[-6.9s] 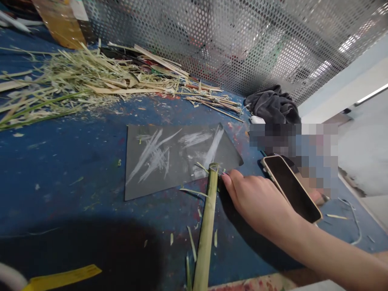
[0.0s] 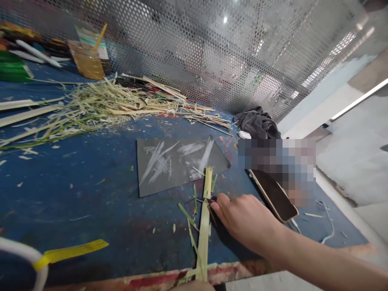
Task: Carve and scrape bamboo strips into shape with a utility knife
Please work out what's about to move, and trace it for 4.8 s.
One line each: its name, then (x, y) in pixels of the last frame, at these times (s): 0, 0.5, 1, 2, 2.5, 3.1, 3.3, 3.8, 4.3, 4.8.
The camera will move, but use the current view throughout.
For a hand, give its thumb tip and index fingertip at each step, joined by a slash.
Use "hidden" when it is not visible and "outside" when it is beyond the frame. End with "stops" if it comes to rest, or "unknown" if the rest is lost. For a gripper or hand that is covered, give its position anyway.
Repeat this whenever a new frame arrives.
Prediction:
yellow-green bamboo strip: hidden hidden (209, 275) (202, 217) (216, 251) (251, 152) (262, 156) (268, 155) (265, 160) (263, 162)
pink-handled utility knife: (210, 203) (214, 222) (214, 220) outside outside (270, 201) (290, 201) (292, 195) (294, 201) (292, 201)
gray sandpaper sheet: (180, 163) (180, 163) (180, 163) (180, 163) (180, 163) (180, 163) (180, 163) (180, 163) (175, 171) (183, 176)
small bunch of green bamboo shavings: (190, 213) (190, 213) (190, 213) (190, 213) (190, 213) (190, 213) (190, 213) (148, 202) hidden hidden
right hand: (213, 205)/(223, 211) (218, 230)/(224, 231) (220, 237)/(223, 228) outside outside (268, 200)/(265, 207) (282, 198)/(279, 206) (284, 190)/(281, 198) (283, 198)/(284, 207) (282, 201)/(283, 208)

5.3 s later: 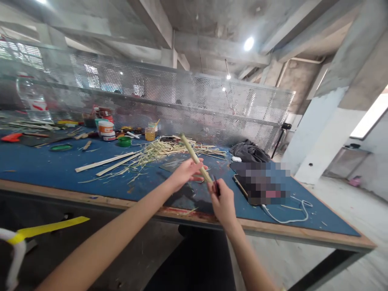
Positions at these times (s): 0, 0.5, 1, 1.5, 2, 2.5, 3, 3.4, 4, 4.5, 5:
yellow-green bamboo strip: (197, 161) (196, 174) (207, 191) (206, 195) (205, 194) (229, 194) (230, 199) (222, 200) (231, 200) (228, 202) (202, 200)
pink-handled utility knife: (216, 188) (256, 195) (219, 221) (216, 241) (208, 239) (234, 235) (236, 238) (230, 240) (238, 239) (235, 236) (206, 240)
left hand: (202, 163)/(203, 162) (204, 173)/(201, 173) (218, 189)/(215, 183) (211, 178)/(203, 178) (204, 179)/(203, 180) (186, 199)/(188, 193) (119, 206)/(117, 207) (173, 226)/(180, 204) (223, 227)/(221, 200) (146, 169)/(149, 166) (208, 225)/(205, 217)
right hand: (210, 185)/(214, 193) (253, 197)/(256, 202) (210, 218)/(209, 217) (204, 233)/(203, 241) (208, 241)/(202, 236) (222, 227)/(222, 233) (225, 230)/(225, 236) (219, 233)/(220, 239) (225, 234)/(226, 237) (223, 233)/(224, 236) (196, 239)/(190, 240)

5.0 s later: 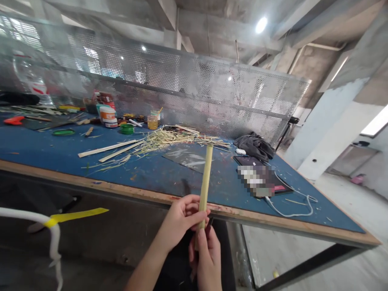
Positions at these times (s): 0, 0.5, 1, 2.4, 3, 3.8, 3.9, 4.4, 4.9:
yellow-green bamboo strip: (205, 190) (190, 204) (211, 224) (211, 215) (212, 215) (210, 218) (209, 218) (207, 219) (207, 221)
pink-handled utility knife: (208, 229) (220, 232) (218, 232) (244, 204) (221, 224) (233, 214) (217, 226) (221, 223) (234, 212)
left hand: (211, 215)/(207, 207) (199, 213)/(195, 217) (210, 235)/(209, 245) (205, 225)/(202, 237) (205, 224)/(201, 235) (203, 226)/(200, 239) (203, 227)/(199, 240) (200, 228)/(195, 241) (200, 232)/(190, 246)
right hand: (199, 227)/(192, 228) (223, 224)/(210, 231) (223, 245)/(216, 227) (249, 232)/(238, 214) (237, 244)/(222, 229) (239, 245)/(228, 225) (239, 246)/(226, 227) (243, 239)/(230, 222) (246, 238)/(234, 218)

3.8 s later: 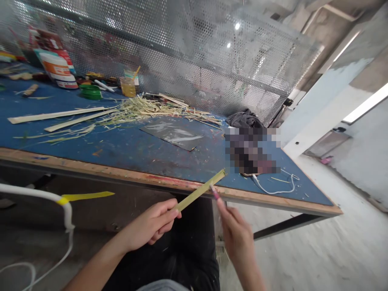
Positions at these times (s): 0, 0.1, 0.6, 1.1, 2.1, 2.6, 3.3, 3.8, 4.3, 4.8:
yellow-green bamboo strip: (190, 199) (189, 199) (187, 201) (187, 202) (189, 204) (187, 204) (188, 203) (189, 202) (187, 209) (186, 217)
pink-handled utility knife: (216, 194) (197, 206) (202, 204) (217, 192) (218, 190) (214, 190) (225, 185) (208, 197) (198, 207) (248, 173)
left hand: (181, 208)/(178, 220) (181, 209)/(177, 221) (178, 210)/(173, 222) (178, 214)/(166, 227) (173, 219)/(171, 231) (180, 218)/(170, 232) (180, 215)/(177, 227) (183, 215)/(180, 226) (182, 226)/(179, 235) (177, 234)/(179, 240)
right hand: (219, 224)/(209, 206) (219, 225)/(207, 208) (223, 219)/(211, 203) (226, 217)/(216, 199) (222, 220)/(212, 200) (222, 217)/(211, 197) (230, 210)/(218, 193) (223, 216)/(208, 202) (215, 221)/(200, 208) (246, 179)/(245, 169)

